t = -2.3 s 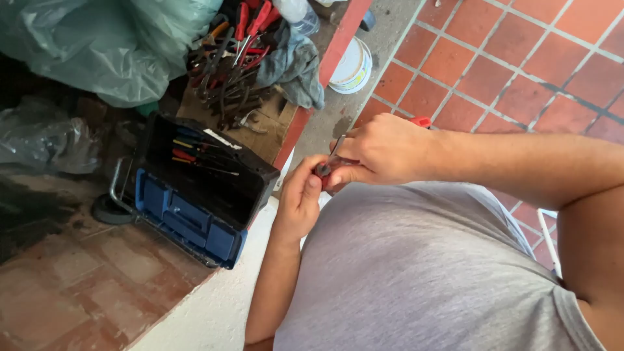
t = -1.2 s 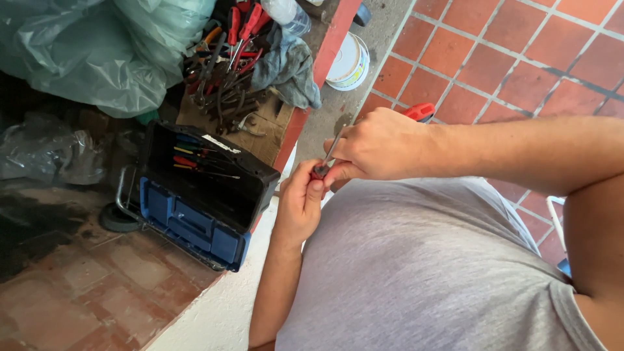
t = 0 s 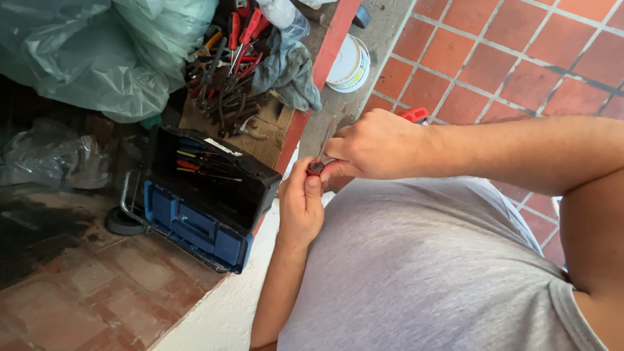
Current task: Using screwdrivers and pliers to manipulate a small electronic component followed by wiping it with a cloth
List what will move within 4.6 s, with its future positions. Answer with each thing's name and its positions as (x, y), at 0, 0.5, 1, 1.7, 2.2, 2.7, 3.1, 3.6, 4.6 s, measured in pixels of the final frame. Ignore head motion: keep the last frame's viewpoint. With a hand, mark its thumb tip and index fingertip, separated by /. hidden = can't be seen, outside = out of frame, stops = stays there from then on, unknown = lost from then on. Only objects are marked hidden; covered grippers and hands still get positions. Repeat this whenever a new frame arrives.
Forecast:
red-handled flathead screwdriver: (315, 168) (311, 165) (315, 167) (321, 168) (320, 169) (316, 162) (300, 159) (293, 152) (299, 161)
long screwdriver with red and black handle: (410, 116) (402, 110) (395, 100) (396, 95) (396, 97) (394, 98) (326, 149) (393, 199) (408, 199)
left hand: (312, 174)/(323, 164) (308, 175)/(324, 172) (310, 172)/(327, 183) (313, 172)/(330, 189) (312, 170)/(327, 188) (307, 165)/(327, 181) (306, 165)/(315, 163) (297, 159)/(303, 139) (307, 165)/(311, 156)
right hand: (323, 176)/(343, 155) (320, 178)/(338, 154) (325, 180)/(342, 155) (326, 185)/(343, 153) (326, 184)/(343, 156) (325, 177)/(342, 155) (334, 155)/(346, 161) (322, 161)/(321, 182) (327, 169)/(342, 191)

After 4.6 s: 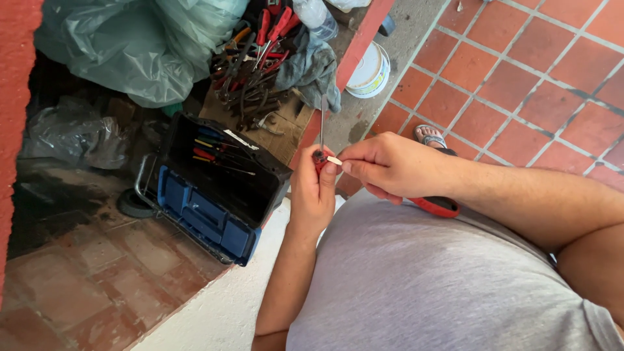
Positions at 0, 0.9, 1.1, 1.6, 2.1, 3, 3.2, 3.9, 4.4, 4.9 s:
red-handled flathead screwdriver: (320, 157) (314, 161) (314, 160) (323, 166) (316, 165) (318, 166) (320, 165) (325, 164) (326, 163) (339, 168)
long screwdriver with red and black handle: (427, 203) (428, 206) (430, 206) (425, 209) (330, 162) (420, 152) (420, 149) (425, 152) (342, 157) (349, 164)
left hand: (328, 161)/(332, 154) (322, 165)/(324, 157) (326, 164)/(328, 157) (333, 169)/(333, 164) (317, 176)/(330, 159) (337, 196)/(325, 149) (338, 195)/(326, 151) (348, 194)/(334, 148) (324, 168)/(334, 151) (335, 176)/(343, 164)
right hand: (348, 167)/(362, 189) (339, 170)/(359, 192) (342, 172)/(362, 192) (337, 172)/(355, 191) (336, 166)/(337, 174) (324, 176)/(342, 164) (325, 176)/(344, 167) (329, 174)/(347, 161) (334, 175)/(356, 166) (343, 180)/(370, 166)

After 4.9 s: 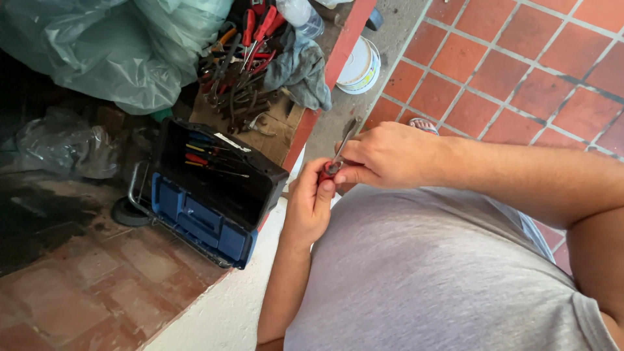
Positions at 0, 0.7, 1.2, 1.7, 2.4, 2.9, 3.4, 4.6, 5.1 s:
red-handled flathead screwdriver: (331, 169) (328, 171) (329, 168) (330, 167) (329, 166) (326, 164) (326, 165) (320, 166) (310, 169)
long screwdriver with red and black handle: (340, 164) (429, 138) (340, 163) (437, 131) (435, 125) (424, 125) (419, 127) (332, 159) (406, 142)
left hand: (326, 177)/(335, 164) (321, 178)/(332, 162) (325, 178)/(334, 158) (328, 177)/(334, 157) (328, 176)/(333, 155) (322, 176)/(328, 154) (316, 174)/(329, 159) (315, 175)/(336, 167) (302, 179)/(322, 163)
right hand: (335, 180)/(362, 165) (333, 180)/(356, 168) (331, 181)/(359, 169) (337, 176)/(369, 167) (337, 174)/(363, 163) (331, 178)/(350, 164) (328, 179)/(347, 166) (323, 179)/(341, 167) (318, 177)/(338, 164)

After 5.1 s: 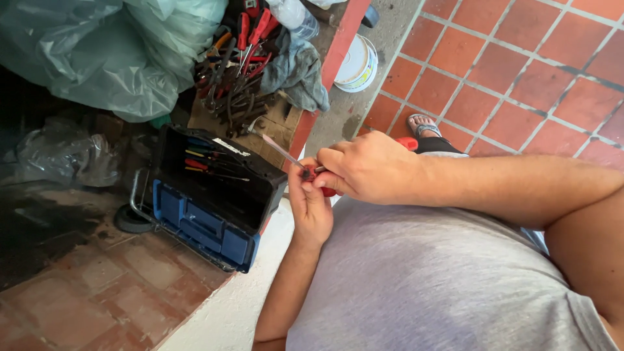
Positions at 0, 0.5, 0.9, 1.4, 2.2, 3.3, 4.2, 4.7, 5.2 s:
red-handled flathead screwdriver: (308, 174) (310, 174) (311, 172) (312, 170) (325, 169) (333, 172) (334, 171) (332, 169) (340, 175)
long screwdriver with red and black handle: (405, 144) (412, 144) (411, 148) (410, 147) (428, 126) (438, 128) (434, 128) (435, 130) (434, 124)
left hand: (301, 185)/(321, 167) (307, 185)/(326, 168) (308, 183)/(325, 164) (308, 182)/(325, 165) (317, 174)/(332, 163) (334, 180)/(337, 160) (339, 177)/(333, 159) (337, 174)/(328, 158) (337, 183)/(346, 173)
right hand: (316, 182)/(336, 168) (320, 182)/(339, 168) (320, 182)/(340, 170) (322, 179)/(339, 174) (330, 178)/(356, 162) (335, 186)/(358, 169) (338, 183)/(364, 167) (335, 176)/(357, 160) (342, 192)/(367, 165)

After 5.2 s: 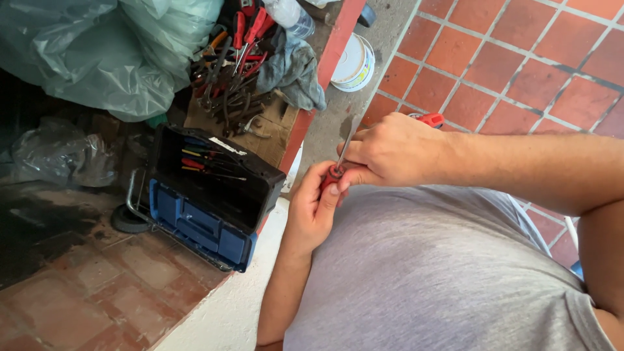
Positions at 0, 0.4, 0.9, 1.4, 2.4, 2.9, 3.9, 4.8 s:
red-handled flathead screwdriver: (335, 172) (335, 170) (330, 168) (330, 168) (329, 169) (329, 167) (325, 163) (314, 155)
long screwdriver with red and black handle: (429, 121) (427, 119) (424, 119) (431, 135) (443, 134) (443, 135) (428, 124) (330, 160)
left hand: (333, 180)/(342, 171) (330, 179)/(346, 171) (327, 175)/(337, 164) (336, 172)/(329, 162) (334, 175)/(322, 166) (334, 172)/(323, 163) (333, 169)/(325, 160) (313, 163)/(321, 148)
right hand: (338, 189)/(363, 162) (341, 185)/(361, 163) (337, 183)/(356, 165) (332, 181)/(349, 168) (331, 183)/(363, 171) (332, 177)/(366, 171) (332, 174)/(360, 160) (336, 166)/(357, 179)

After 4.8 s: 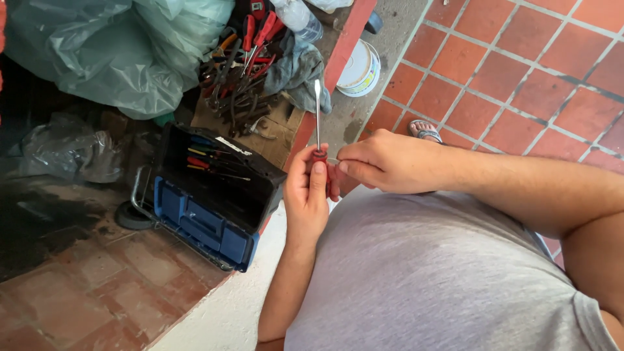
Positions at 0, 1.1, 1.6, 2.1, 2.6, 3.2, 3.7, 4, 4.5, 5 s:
long screwdriver with red and black handle: (334, 160) (430, 206) (426, 204) (425, 190) (370, 160) (331, 149) (425, 139) (425, 142) (426, 138) hidden
left hand: (317, 163)/(326, 148) (330, 168)/(324, 158) (331, 170)/(327, 160) (313, 170)/(331, 159) (324, 172)/(322, 152) (322, 172)/(327, 169) (334, 169)/(319, 167) (334, 169)/(318, 165) (330, 171)/(319, 169) (332, 167)/(320, 161)
right hand: (340, 166)/(360, 179) (347, 172)/(366, 189) (341, 172)/(363, 189) (345, 154)/(355, 180) (337, 170)/(337, 155) (335, 154)/(339, 154) (337, 158)/(338, 156) (339, 160)/(347, 159) (337, 154)/(347, 153) (336, 161)/(345, 161)

